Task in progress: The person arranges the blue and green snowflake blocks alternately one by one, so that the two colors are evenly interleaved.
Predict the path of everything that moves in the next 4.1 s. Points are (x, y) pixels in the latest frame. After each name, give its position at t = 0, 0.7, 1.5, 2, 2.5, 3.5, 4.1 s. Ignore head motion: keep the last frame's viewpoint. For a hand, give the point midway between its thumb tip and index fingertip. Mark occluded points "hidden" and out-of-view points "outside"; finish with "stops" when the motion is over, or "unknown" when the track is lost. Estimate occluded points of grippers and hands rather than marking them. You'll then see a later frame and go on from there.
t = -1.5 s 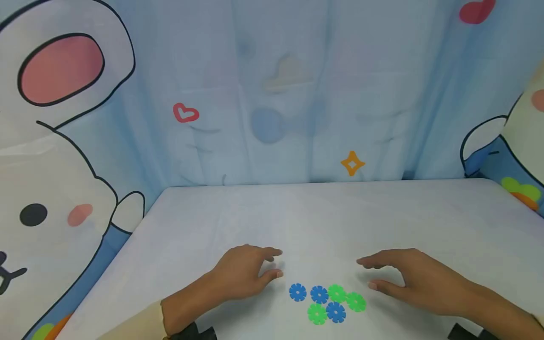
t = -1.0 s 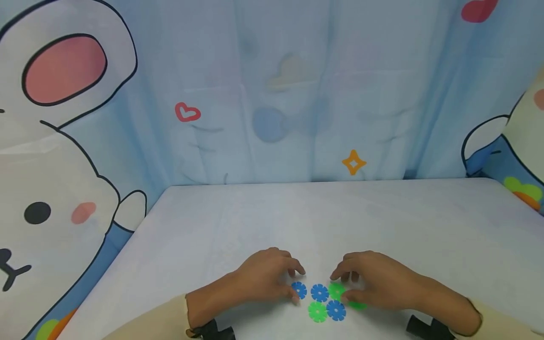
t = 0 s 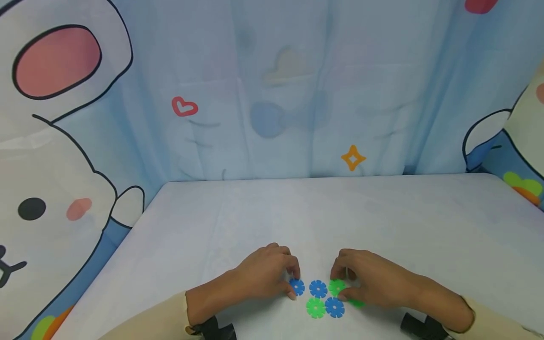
blue snowflake block: (297, 286) (300, 291) (297, 292) (295, 287) (294, 287) (277, 234) (266, 227)
green snowflake block: (337, 288) (336, 288) (336, 286) (333, 289) (333, 289) (311, 238) (282, 217)
left hand: (311, 286) (312, 286) (314, 291) (317, 289) (312, 289) (296, 234) (285, 225)
right hand: (346, 288) (344, 287) (344, 288) (344, 287) (342, 287) (324, 238) (297, 216)

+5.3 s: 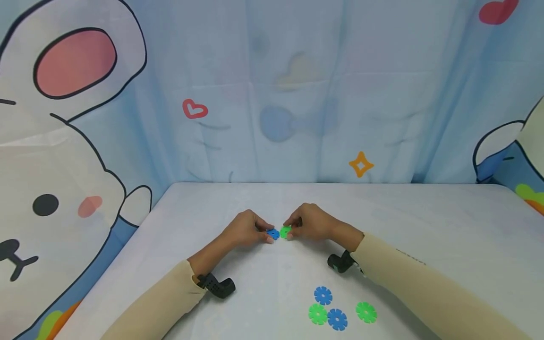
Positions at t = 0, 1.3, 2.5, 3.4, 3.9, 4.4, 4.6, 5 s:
left hand: (289, 232) (286, 233) (286, 235) (300, 233) stops
right hand: (301, 230) (303, 231) (303, 232) (338, 284) (335, 290) (336, 292) stops

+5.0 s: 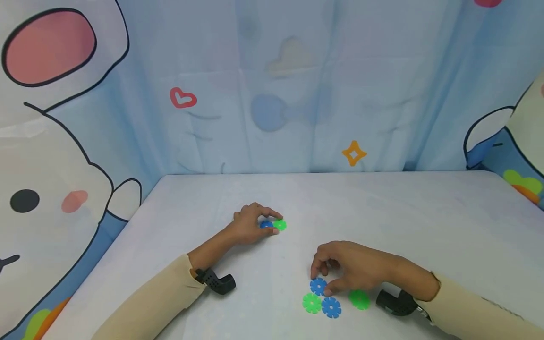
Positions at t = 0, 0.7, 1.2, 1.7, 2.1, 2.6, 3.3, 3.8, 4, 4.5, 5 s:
blue snowflake block: (318, 285) (318, 287) (321, 288) (319, 291) (317, 291) (317, 292) (304, 234) (296, 219) (295, 222) stops
right hand: (332, 283) (332, 284) (335, 285) (332, 288) (330, 287) (330, 290) (319, 233) (311, 218) (309, 221) stops

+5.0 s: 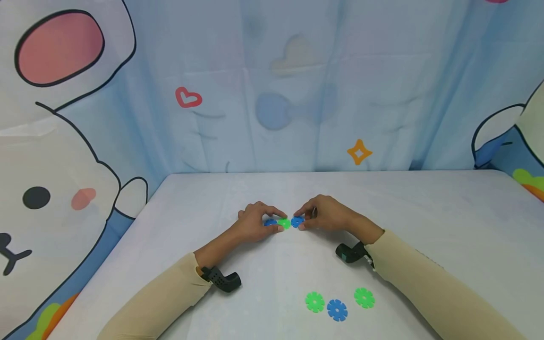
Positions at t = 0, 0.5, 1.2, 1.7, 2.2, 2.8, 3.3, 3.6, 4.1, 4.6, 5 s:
left hand: (299, 221) (299, 221) (299, 221) (299, 221) (299, 221) (313, 221) stops
right hand: (311, 221) (313, 221) (312, 221) (312, 221) (323, 270) (328, 303) (329, 302) (331, 304) (328, 308) (329, 310) (327, 297)

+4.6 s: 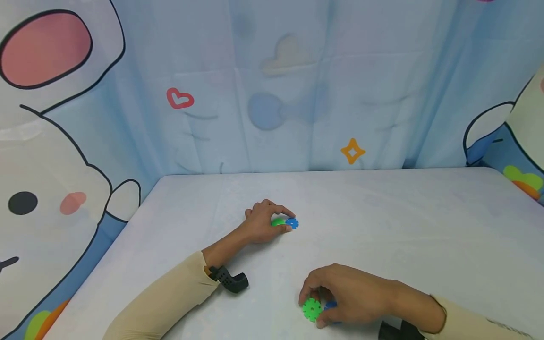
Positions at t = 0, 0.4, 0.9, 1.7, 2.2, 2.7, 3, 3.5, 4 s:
green snowflake block: (312, 310) (311, 298) (307, 227) (306, 218) stops
right hand: (322, 310) (320, 297) (319, 229) (318, 215) (319, 219) stops

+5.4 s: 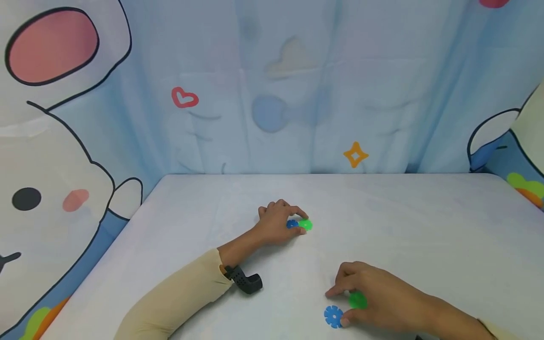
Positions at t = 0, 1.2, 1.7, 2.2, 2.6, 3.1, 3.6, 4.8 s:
blue snowflake block: (334, 316) (335, 323) (333, 325) (335, 324) (332, 276) (321, 223) stops
right hand: (343, 305) (344, 319) (340, 324) (342, 322) (340, 275) (331, 223) stops

